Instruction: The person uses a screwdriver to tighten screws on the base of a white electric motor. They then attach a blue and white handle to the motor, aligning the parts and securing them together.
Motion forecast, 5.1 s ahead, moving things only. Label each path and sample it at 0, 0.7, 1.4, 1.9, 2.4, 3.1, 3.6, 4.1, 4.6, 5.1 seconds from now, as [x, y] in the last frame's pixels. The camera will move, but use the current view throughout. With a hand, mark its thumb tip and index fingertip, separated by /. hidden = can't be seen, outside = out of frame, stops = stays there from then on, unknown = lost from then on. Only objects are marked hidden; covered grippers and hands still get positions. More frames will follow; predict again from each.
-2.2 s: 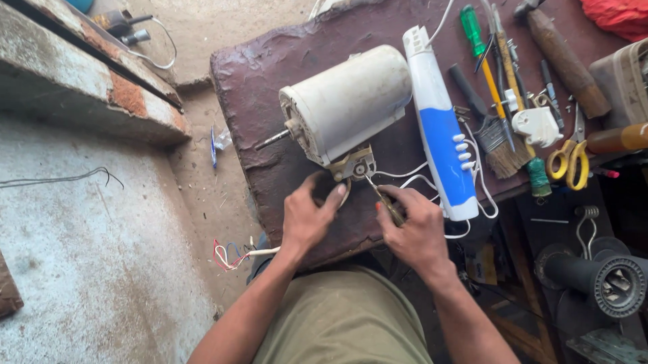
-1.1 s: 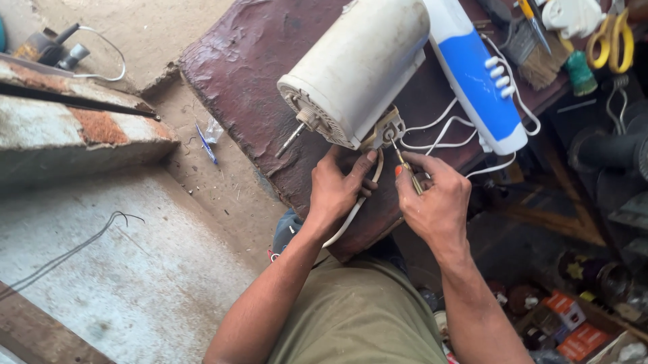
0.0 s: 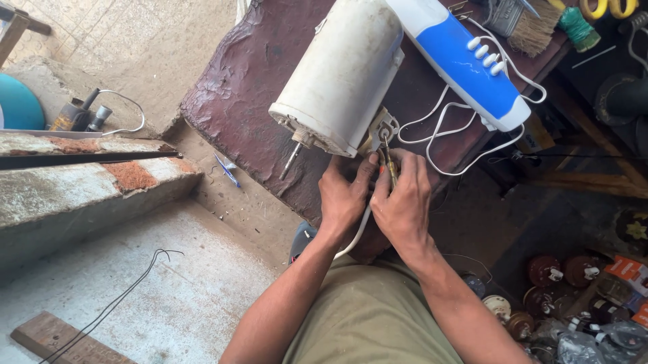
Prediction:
small amber screwdriver: [390, 165] [415, 155] [393, 183] [405, 156] [419, 113] [412, 109] [413, 106] [407, 106] [408, 114] [409, 121]
tiny silver screw: hidden hidden [369, 178] [338, 177] [308, 175] stops
left hand: [374, 157]/[363, 151] [374, 153]/[364, 150] [320, 185]/[320, 183] [319, 191]/[310, 173] [372, 156]/[356, 145] [387, 138]/[382, 141] stops
right hand: [384, 168]/[391, 154] [399, 156]/[412, 152] [390, 194]/[394, 178] [410, 168]/[412, 149] [433, 123]/[416, 116] [428, 103]/[406, 98] [442, 98]/[409, 97] [426, 99]/[410, 90] [416, 89]/[405, 95] [429, 83]/[392, 95]

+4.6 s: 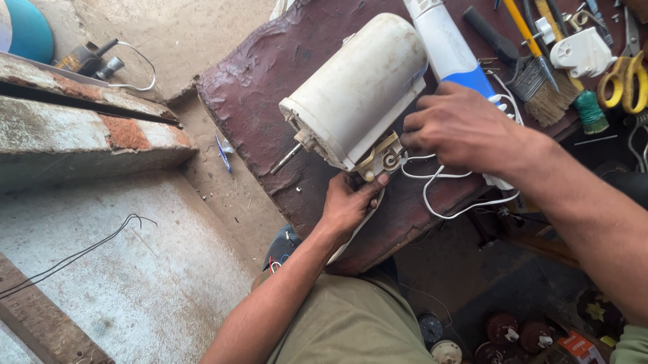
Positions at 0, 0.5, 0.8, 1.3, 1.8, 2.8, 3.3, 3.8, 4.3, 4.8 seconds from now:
small amber screwdriver: [408, 164] [405, 170] [404, 173] [387, 204] [420, 199] [397, 189] [407, 182] [377, 183] [446, 143] [439, 149]
right hand: [422, 142]/[411, 143] [437, 138]/[399, 139] [432, 170]/[408, 160] [399, 178]/[391, 165] [407, 180]/[409, 172] [387, 175]/[395, 156] [393, 172]/[399, 156] [394, 172]/[396, 159] [438, 137]/[455, 127] [433, 146]/[443, 132]

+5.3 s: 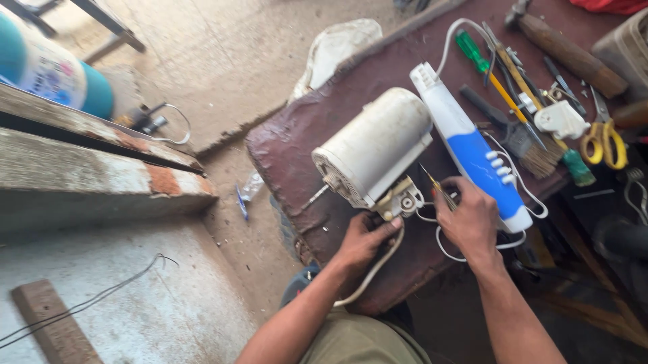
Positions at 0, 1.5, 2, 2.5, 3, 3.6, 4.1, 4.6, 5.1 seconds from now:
small amber screwdriver: [439, 188] hidden hidden [440, 160] stops
left hand: [400, 221]/[397, 218] [378, 206]/[392, 210] [394, 254]/[392, 237] [390, 271]/[394, 263] [327, 271]/[317, 255] [239, 257]/[222, 247] [364, 306]/[360, 302] [469, 338]/[461, 322] [531, 323]/[515, 306]
right hand: [436, 190]/[444, 184] [405, 143]/[388, 146] [423, 168]/[411, 167] [438, 178]/[442, 170] [395, 240]/[414, 208] [401, 293]/[405, 278] [416, 326]/[415, 316] outside/[646, 351] [485, 355]/[492, 360]

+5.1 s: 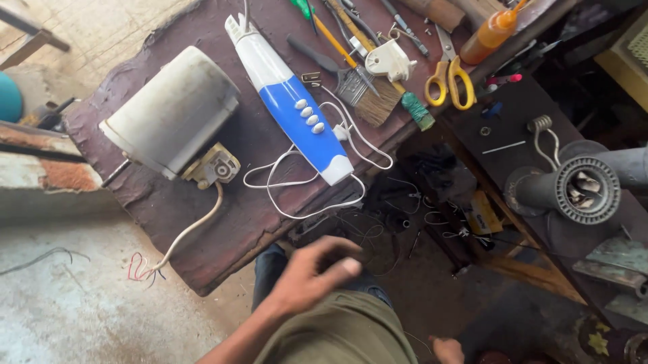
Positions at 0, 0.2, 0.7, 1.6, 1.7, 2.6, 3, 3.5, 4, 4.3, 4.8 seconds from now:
blue and white handle with cord: [288, 99] [288, 99] [288, 99] [288, 99] [288, 99] [288, 99] [288, 99] [334, 96] [338, 99] [309, 79] [420, 211]
small beige joint insert: [311, 78] [311, 78] [311, 78] [332, 66] [334, 65] [306, 124] [242, 223] [217, 245] [207, 219] [214, 226] [213, 236]
left hand: [353, 266]/[354, 253] [300, 242]/[294, 234] [292, 206]/[281, 204] [312, 211]/[288, 205] [313, 210]/[289, 204] [297, 208]/[281, 196] [244, 218]/[256, 206] [211, 247]/[220, 234] [201, 220]/[215, 208] [203, 223]/[225, 212] [195, 235]/[215, 216]
right hand: [420, 327]/[435, 333] [422, 273]/[437, 272] [401, 245]/[404, 238] [337, 79]/[329, 58] [336, 80]/[330, 57] [318, 134]/[311, 110] [261, 231]/[247, 212] [278, 69]/outside [281, 57]/outside [255, 34]/outside [422, 223]/[400, 118]

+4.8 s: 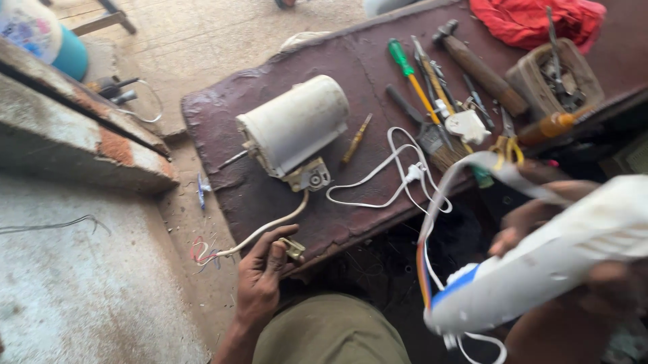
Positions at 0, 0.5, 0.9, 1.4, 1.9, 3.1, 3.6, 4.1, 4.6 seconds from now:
blue and white handle with cord: [547, 261] [448, 336] outside outside [396, 344] [390, 346] [387, 347] [389, 349] [347, 270]
small beige joint insert: [291, 249] [345, 285] [382, 327] [361, 336] [354, 285] hidden hidden hidden hidden
left hand: [280, 244]/[295, 230] [337, 289]/[337, 255] [375, 337]/[382, 292] [339, 351]/[359, 320] [342, 295]/[364, 270] [347, 322]/[354, 270] [332, 310]/[340, 264] [343, 314]/[353, 277] [338, 309]/[333, 289]
right hand: [605, 267]/[551, 188] [496, 320]/[419, 317] [441, 346]/[366, 321] [415, 352]/[349, 338] [398, 296]/[347, 291] [388, 280]/[333, 281] [382, 281]/[329, 278] [386, 280]/[331, 282] [370, 277]/[335, 275]

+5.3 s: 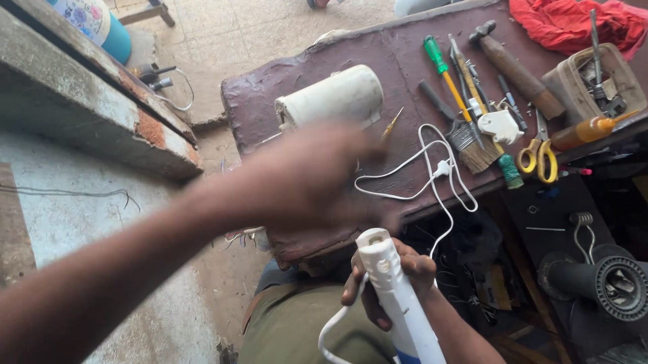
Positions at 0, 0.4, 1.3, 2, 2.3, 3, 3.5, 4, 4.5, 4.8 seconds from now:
white electric motor: [330, 99] [330, 99] [330, 99] [330, 99] [330, 99] [330, 99] [316, 101] [310, 102] stops
blue and white handle with cord: [405, 318] [408, 311] [402, 321] [400, 313] [405, 315] [392, 286] [388, 272] [403, 251] [398, 243] [390, 243]
small beige joint insert: [374, 241] [377, 226] hidden hidden hidden hidden hidden hidden hidden hidden
left hand: [397, 227]/[393, 155] [381, 244]/[400, 174] [364, 233]/[365, 225] [360, 231]/[360, 229] [371, 235]/[366, 232] [332, 187]/[315, 179] [337, 180]/[330, 176] [333, 186]/[325, 186] [335, 188]/[326, 190] [331, 174]/[331, 181]
right hand: [416, 259]/[362, 255] [420, 249]/[362, 256] [400, 249]/[348, 254] [402, 244]/[354, 233] [404, 243]/[345, 242] [369, 268]/[372, 239] [367, 259]/[387, 227] [378, 246]/[391, 212] [377, 243]/[388, 206] [371, 244]/[385, 206]

